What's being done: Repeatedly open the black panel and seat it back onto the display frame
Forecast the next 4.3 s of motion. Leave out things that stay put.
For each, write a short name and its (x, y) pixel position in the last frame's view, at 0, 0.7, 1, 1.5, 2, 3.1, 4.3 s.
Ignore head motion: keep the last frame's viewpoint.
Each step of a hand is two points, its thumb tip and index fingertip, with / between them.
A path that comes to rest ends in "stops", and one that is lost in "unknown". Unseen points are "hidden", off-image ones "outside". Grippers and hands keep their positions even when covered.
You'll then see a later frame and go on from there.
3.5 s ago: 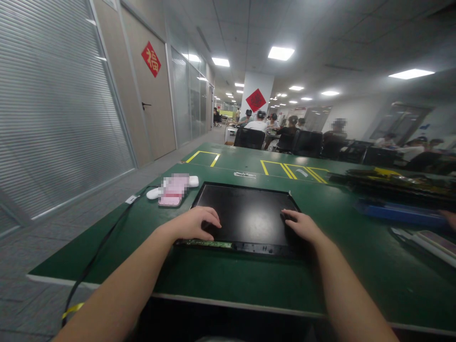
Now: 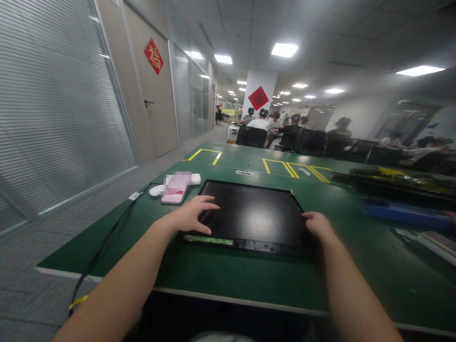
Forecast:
left hand: (208, 234)/(218, 209) (211, 235)/(223, 217) (211, 235)/(223, 217) (211, 233)/(222, 217) (198, 204)/(197, 204) (201, 193)/(199, 187) (208, 204)/(208, 197)

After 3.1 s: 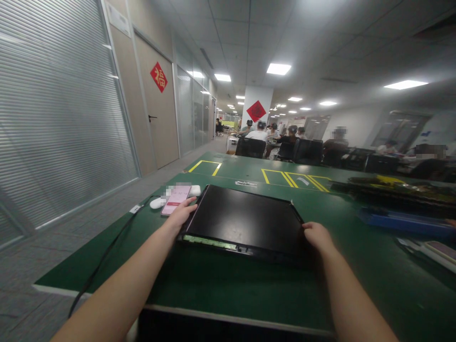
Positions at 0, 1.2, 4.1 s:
left hand: (202, 204)/(199, 198) (208, 216)/(208, 208) (194, 196)/(200, 197)

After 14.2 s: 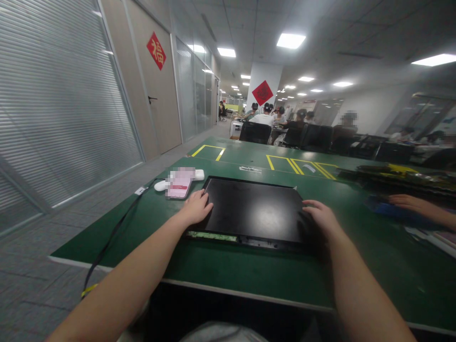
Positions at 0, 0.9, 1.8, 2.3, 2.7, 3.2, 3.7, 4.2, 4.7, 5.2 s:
left hand: (211, 204)/(208, 196) (211, 204)/(208, 197) (220, 218)/(220, 198) (225, 233)/(232, 213) (225, 233)/(233, 216) (229, 234)/(236, 219) (229, 234)/(235, 219) (229, 224)/(233, 216) (228, 224)/(233, 216) (203, 199)/(205, 195)
right hand: (305, 209)/(302, 203) (303, 213)/(300, 209) (307, 216)/(303, 213) unknown

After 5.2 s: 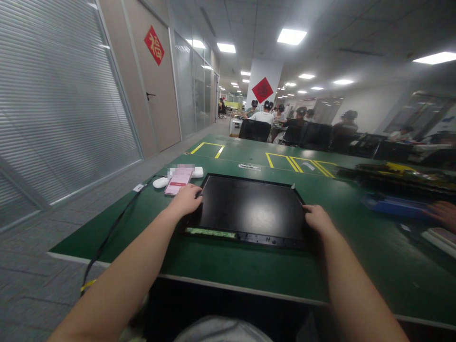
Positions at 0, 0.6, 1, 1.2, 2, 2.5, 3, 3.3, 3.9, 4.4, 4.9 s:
thin black display panel: (250, 204) (250, 205) (250, 205) (251, 205) (249, 205) (250, 203) (248, 201) (248, 201) (248, 201) (248, 198) (253, 190)
left hand: (202, 196)/(203, 192) (197, 198)/(204, 195) (195, 198)/(203, 193) (196, 198)/(203, 193) (200, 196)/(206, 192) (200, 195)/(207, 186) (205, 192)/(204, 181) (207, 193)/(203, 183) (208, 192)/(208, 182) (208, 187)/(211, 177) (201, 179)/(204, 167)
right hand: (307, 215)/(302, 207) (310, 218)/(301, 208) (304, 215)/(300, 207) (308, 217)/(301, 209) (308, 218)/(301, 209) (307, 215)/(301, 210) (307, 215)/(301, 210) (306, 215)/(301, 210) (306, 215)/(300, 210) (304, 213)/(301, 209) (306, 200)/(304, 198)

